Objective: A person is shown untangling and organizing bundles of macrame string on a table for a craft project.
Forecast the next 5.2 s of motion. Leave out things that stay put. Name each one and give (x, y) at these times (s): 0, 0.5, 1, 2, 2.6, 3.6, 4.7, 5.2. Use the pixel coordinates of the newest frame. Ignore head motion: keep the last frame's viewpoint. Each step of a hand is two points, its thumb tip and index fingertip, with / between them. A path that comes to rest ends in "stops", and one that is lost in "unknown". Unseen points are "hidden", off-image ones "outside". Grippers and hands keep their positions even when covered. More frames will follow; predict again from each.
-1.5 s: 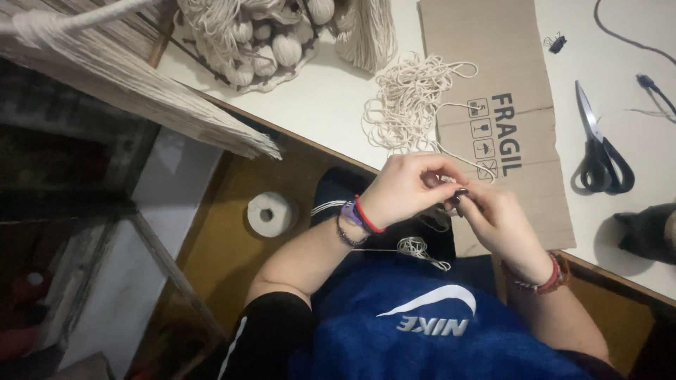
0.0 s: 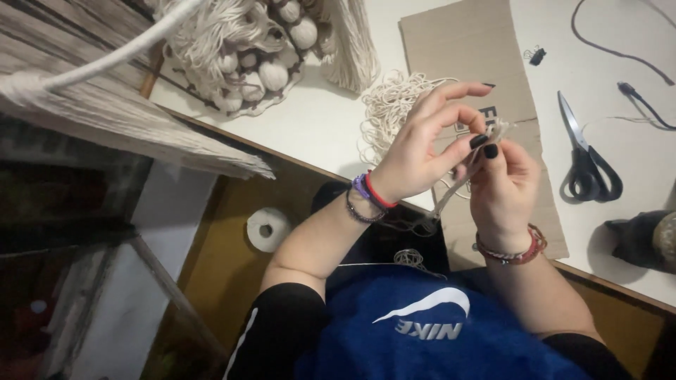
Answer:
bundle of long cream macrame strings: (465, 174) (477, 198) (484, 179) (479, 177) (478, 239) (451, 183) (469, 156) (469, 185)
left hand: (479, 140)/(482, 136) (447, 142)/(461, 155) (470, 167)/(470, 171) (459, 144)/(470, 145) (349, 177)/(349, 170) (446, 142)/(457, 139) (447, 143)/(456, 147) (445, 134)/(451, 148)
right hand: (492, 146)/(482, 145) (531, 148)/(513, 156) (496, 187)/(481, 193) (487, 185)/(472, 202) (542, 232)/(531, 262) (474, 149)/(457, 151) (473, 167)/(460, 175) (480, 167)/(467, 169)

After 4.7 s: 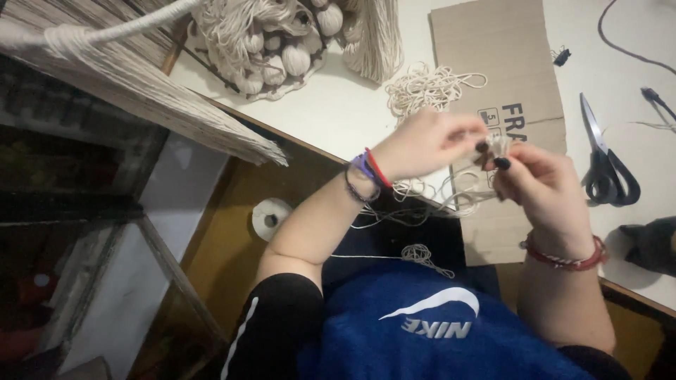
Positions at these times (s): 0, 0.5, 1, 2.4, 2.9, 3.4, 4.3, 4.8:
bundle of long cream macrame strings: (496, 150) (495, 179) (487, 202) (459, 171) (456, 177) (515, 192) (457, 218) (465, 212)
left hand: (475, 136)/(483, 141) (475, 126)/(479, 141) (360, 64)/(377, 79) (460, 141)/(460, 140) (469, 138)/(469, 132) (388, 139)/(396, 138) (378, 136)/(384, 134) (394, 120)/(396, 118)
right hand: (501, 161)/(486, 168) (508, 161)/(493, 164) (535, 165)/(520, 170) (485, 141)/(472, 139) (471, 143)/(463, 157) (638, 127)/(622, 132) (482, 200)/(467, 199) (499, 179)/(486, 190)

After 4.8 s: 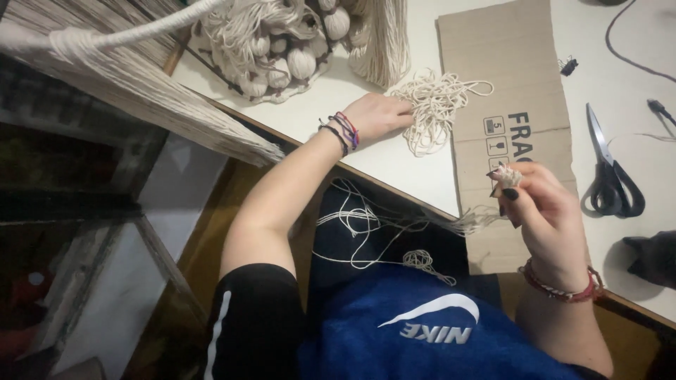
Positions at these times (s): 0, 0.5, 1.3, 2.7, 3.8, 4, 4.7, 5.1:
bundle of long cream macrame strings: (473, 218) (477, 209) (464, 190) (487, 207) (464, 212) (466, 211) (433, 201) (445, 194)
left hand: (399, 123)/(401, 122) (423, 130)/(427, 127) (484, 131)/(499, 130) (312, 70)/(321, 83) (398, 166)/(399, 169) (402, 168)/(406, 168) (449, 150)/(454, 146) (465, 164)/(478, 133)
right hand: (508, 187)/(495, 197) (517, 159)/(501, 157) (494, 142)/(480, 152) (543, 157)/(531, 165) (504, 211)/(497, 209) (501, 186)/(489, 187) (459, 156)/(453, 178) (456, 155)/(448, 173)

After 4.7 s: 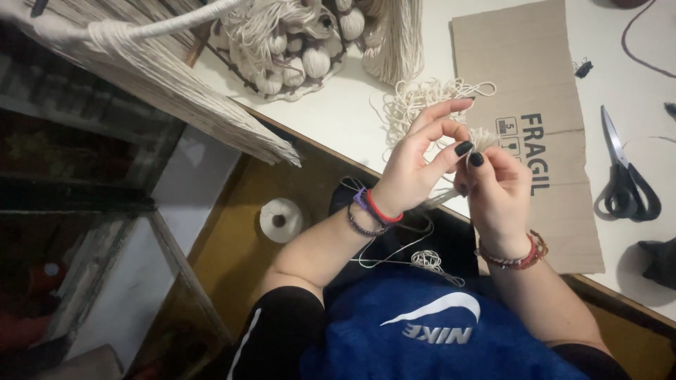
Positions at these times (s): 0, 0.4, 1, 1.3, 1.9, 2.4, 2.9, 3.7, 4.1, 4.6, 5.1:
bundle of long cream macrame strings: (446, 195) (458, 189) (406, 155) (393, 141) (418, 150) (440, 153) (423, 147) (458, 166) (472, 135) (437, 150) (448, 137)
left hand: (464, 144)/(469, 141) (479, 159)/(493, 129) (312, 95)/(324, 117) (253, 126)/(273, 148) (328, 151)/(314, 135) (402, 159)/(409, 138) (296, 154)/(300, 169) (443, 182)/(444, 154) (398, 141)/(399, 161) (429, 129)/(432, 149) (418, 110)/(428, 124)
right hand: (473, 152)/(467, 173) (470, 151)/(461, 168) (441, 169)/(436, 174) (483, 138)/(476, 147) (497, 131)/(495, 144) (483, 158)/(485, 165) (560, 126)/(551, 147) (489, 164)/(483, 173) (554, 130)/(543, 145) (431, 163)/(437, 143) (548, 154)/(539, 146)

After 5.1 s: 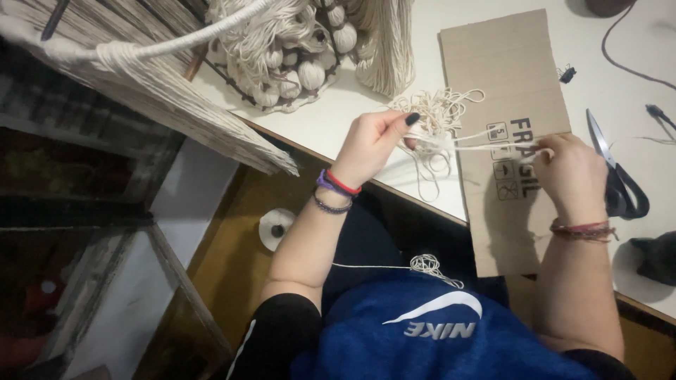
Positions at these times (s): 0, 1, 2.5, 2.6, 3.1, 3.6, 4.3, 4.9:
bundle of long cream macrame strings: (444, 144) (418, 141) (454, 164) (448, 157) (397, 51) (315, 108) (302, 158) (316, 154)
left hand: (414, 118)/(424, 131) (368, 103)/(361, 129) (424, 184)/(419, 192) (419, 185)/(423, 190) (375, 99)/(410, 87) (248, 98)/(250, 89) (146, 107)/(161, 135) (159, 121)/(174, 140)
right hand: (541, 157)/(532, 150) (469, 168)/(456, 184) (501, 164)/(496, 175) (499, 162)/(496, 175) (415, 184)/(401, 185) (414, 180)/(426, 196) (439, 169)/(449, 190) (456, 158)/(473, 173)

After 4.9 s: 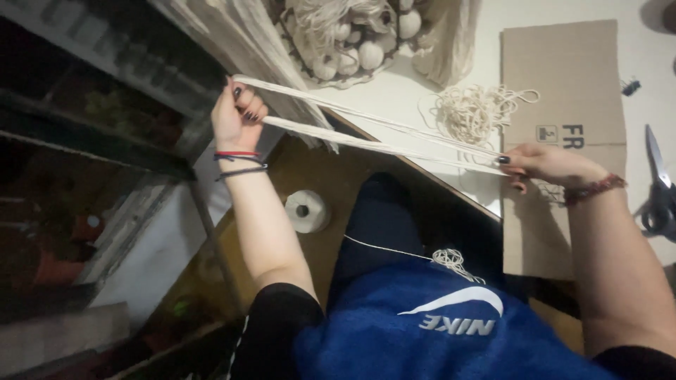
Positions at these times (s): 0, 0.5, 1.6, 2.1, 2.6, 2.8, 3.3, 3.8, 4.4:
bundle of long cream macrame strings: (364, 132) (396, 127) (317, 93) outside outside outside outside outside (275, 14)
left hand: (229, 78)/(238, 97) (256, 98)/(262, 94) (272, 90)/(264, 78) outside outside outside outside outside (304, 18)/outside
right hand: (501, 159)/(516, 177) (547, 152)/(551, 172) (349, 120)/(344, 104) unknown

